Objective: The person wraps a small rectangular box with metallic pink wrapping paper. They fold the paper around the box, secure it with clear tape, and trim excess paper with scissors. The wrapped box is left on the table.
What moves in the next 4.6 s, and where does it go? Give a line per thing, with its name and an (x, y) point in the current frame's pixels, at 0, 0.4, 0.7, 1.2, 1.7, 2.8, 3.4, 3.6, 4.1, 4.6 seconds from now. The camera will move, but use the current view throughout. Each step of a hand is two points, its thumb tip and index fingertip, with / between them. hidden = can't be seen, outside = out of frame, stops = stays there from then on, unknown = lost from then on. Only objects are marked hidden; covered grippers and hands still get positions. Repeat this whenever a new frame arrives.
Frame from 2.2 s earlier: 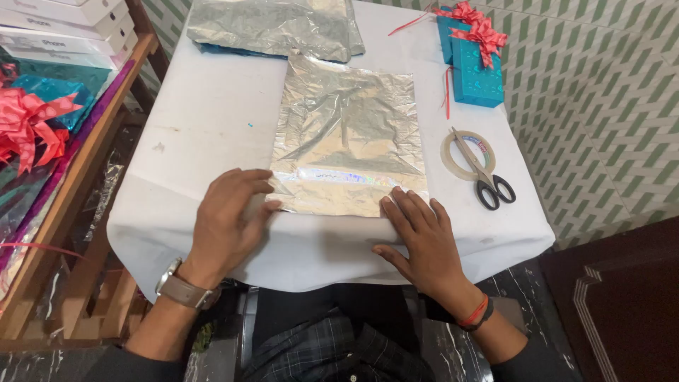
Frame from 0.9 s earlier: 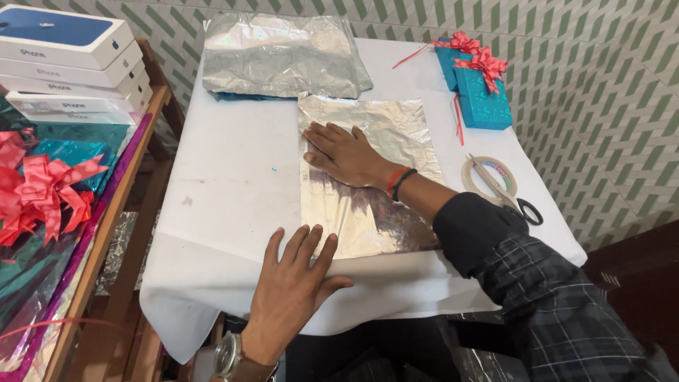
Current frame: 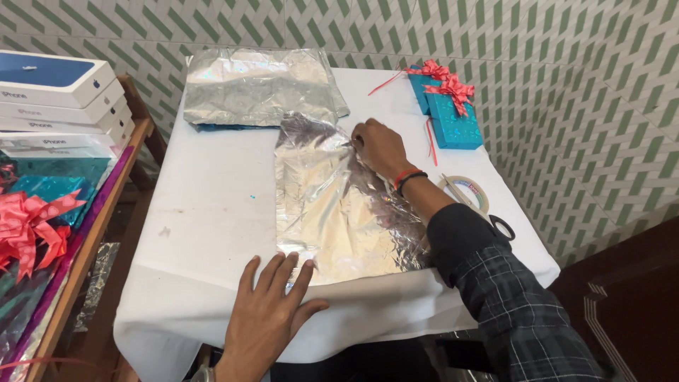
metallic pink wrapping sheet with silver back: (345, 204) (348, 187) (352, 189) (346, 185) (346, 185) (346, 185) (346, 185) (346, 185) (357, 207) (356, 204)
blue and white iPhone box: (49, 77) (49, 77) (49, 77) (45, 70) (53, 76) (395, 198) (406, 208) (402, 209) (389, 213) (392, 210)
left hand: (324, 306)/(308, 264) (338, 292)/(311, 246) (301, 241)/(281, 209) (105, 108)/(44, 64) (97, 112)/(79, 95) (415, 209)/(410, 197) (393, 240)/(377, 171) (385, 234)/(378, 173) (377, 233)/(376, 176) (379, 232)/(376, 173)
right hand: (358, 142)/(356, 141) (345, 153)/(351, 139) (374, 257)/(376, 231) (377, 264)/(377, 237) (375, 266)/(375, 238) (393, 293)/(395, 266) (393, 296)/(394, 264) (398, 289)/(393, 269) (411, 277)/(397, 264) (399, 284)/(387, 268)

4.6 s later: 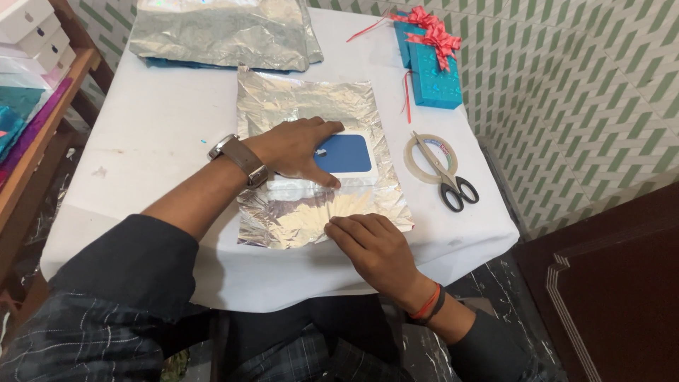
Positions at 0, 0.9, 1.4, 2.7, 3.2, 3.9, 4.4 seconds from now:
metallic pink wrapping sheet with silver back: (316, 159) (316, 158) (321, 157) (317, 157) (318, 136) (315, 142) (315, 145)
blue and white iPhone box: (323, 158) (318, 159) (319, 161) (320, 158) (319, 141) (310, 149) (299, 159)
left hand: (332, 188)/(337, 127) (331, 187)/(338, 126) (334, 189)/(334, 129) (340, 167)/(331, 128) (328, 146)/(335, 127) (320, 147)/(328, 120) (266, 215)/(247, 145)
right hand: (342, 243)/(331, 225) (339, 243)/(326, 223) (340, 241)/(329, 225) (334, 230)/(331, 218) (330, 155)/(334, 150) (323, 166)/(330, 157) (320, 168)/(328, 159)

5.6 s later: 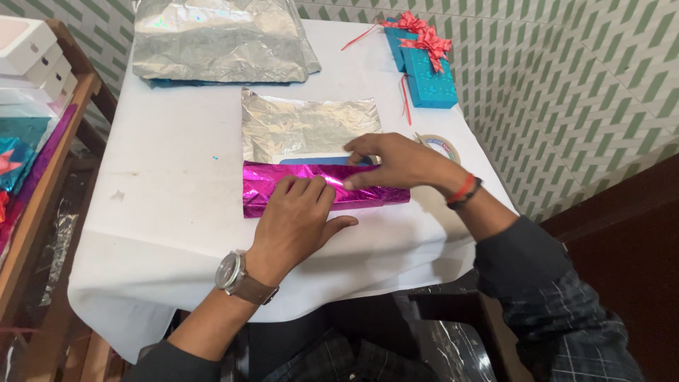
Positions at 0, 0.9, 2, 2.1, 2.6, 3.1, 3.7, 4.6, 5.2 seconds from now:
left hand: (353, 223)/(325, 194) (344, 208)/(330, 195) (365, 169)/(347, 150) (358, 154)/(339, 148) (344, 142)/(325, 150) (338, 144)/(326, 149) (336, 143)/(326, 150) (318, 142)/(305, 151) (327, 148)/(305, 148)
right hand: (348, 186)/(351, 164) (355, 230)/(352, 194) (352, 222)/(349, 197) (353, 223)/(347, 194) (332, 233)/(351, 178) (351, 163)/(356, 134) (363, 122)/(366, 104) (345, 141)/(354, 152) (345, 140)/(354, 151)

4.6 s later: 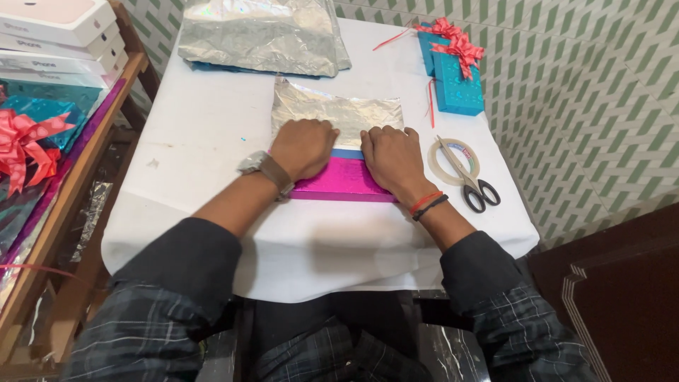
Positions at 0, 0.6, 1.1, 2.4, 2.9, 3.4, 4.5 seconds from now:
roll of clear tape: (454, 161) (454, 161) (454, 161) (454, 161) (454, 161) (443, 158) (404, 117)
black-handled scissors: (471, 181) (471, 181) (471, 181) (471, 181) (471, 181) (471, 181) (411, 154)
left hand: (338, 132)/(325, 141) (345, 138)/(324, 137) (345, 130)/(332, 144) (353, 131)/(344, 134) (350, 122)/(342, 125) (351, 114)/(342, 123) (361, 121)/(359, 105)
right hand: (364, 134)/(371, 146) (364, 133)/(372, 145) (364, 130)/(372, 143) (357, 128)/(362, 134) (357, 129)/(360, 131) (446, 156)/(457, 152) (388, 132)/(403, 130)

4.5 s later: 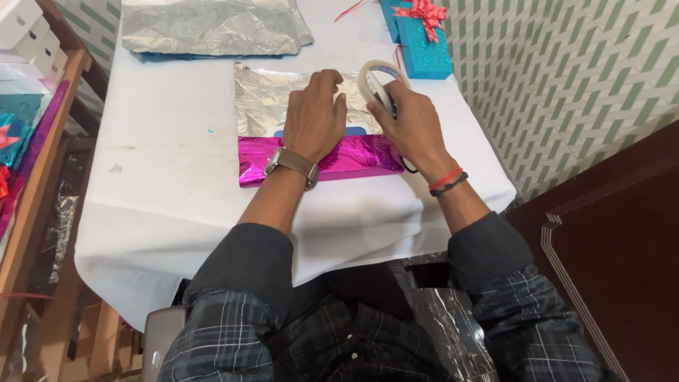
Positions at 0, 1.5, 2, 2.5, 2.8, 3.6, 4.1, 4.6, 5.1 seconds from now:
roll of clear tape: (383, 88) (373, 127) (373, 127) (373, 127) (373, 127) (373, 127) (373, 127) (376, 130) (445, 134)
black-handled scissors: (395, 125) (454, 141) (457, 130) (450, 125) (417, 126) (376, 123) (382, 132) (405, 130) (465, 137)
left hand: (341, 97)/(337, 80) (332, 99)/(331, 102) (335, 96)/(330, 98) (336, 96)/(332, 99) (333, 97)/(331, 100) (334, 98)/(331, 99) (330, 95)/(327, 97) (345, 87)/(330, 105) (352, 89)/(330, 112)
right hand: (369, 105)/(383, 102) (454, 108)/(437, 110) (451, 118)/(435, 115) (443, 143)/(450, 108) (440, 131)/(411, 104) (397, 100)/(366, 100) (391, 124)/(369, 123) (380, 151)/(386, 140) (436, 157)/(444, 140)

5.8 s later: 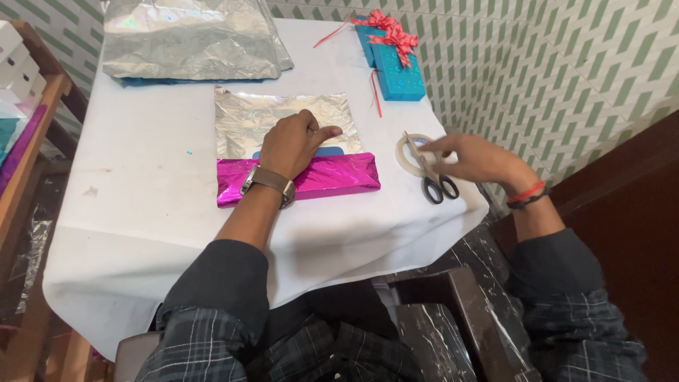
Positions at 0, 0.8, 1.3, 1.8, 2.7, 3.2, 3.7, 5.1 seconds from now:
small piece of clear tape: hidden (346, 137) (348, 139) (326, 143) (321, 153) (313, 154) (312, 153) (307, 148)
left hand: (340, 131)/(311, 134) (344, 138)/(316, 133) (345, 139)/(317, 132) (305, 121)/(310, 122) (311, 170)/(296, 149) (305, 161)/(296, 146) (302, 156)/(297, 144) (300, 154)/(298, 147)
right hand: (429, 167)/(419, 147) (355, 139)/(346, 135) (355, 143)/(350, 132) (336, 133)/(327, 123) (324, 141)/(322, 127) (320, 155)/(316, 135) (319, 161)/(310, 138) (310, 153)/(311, 135)

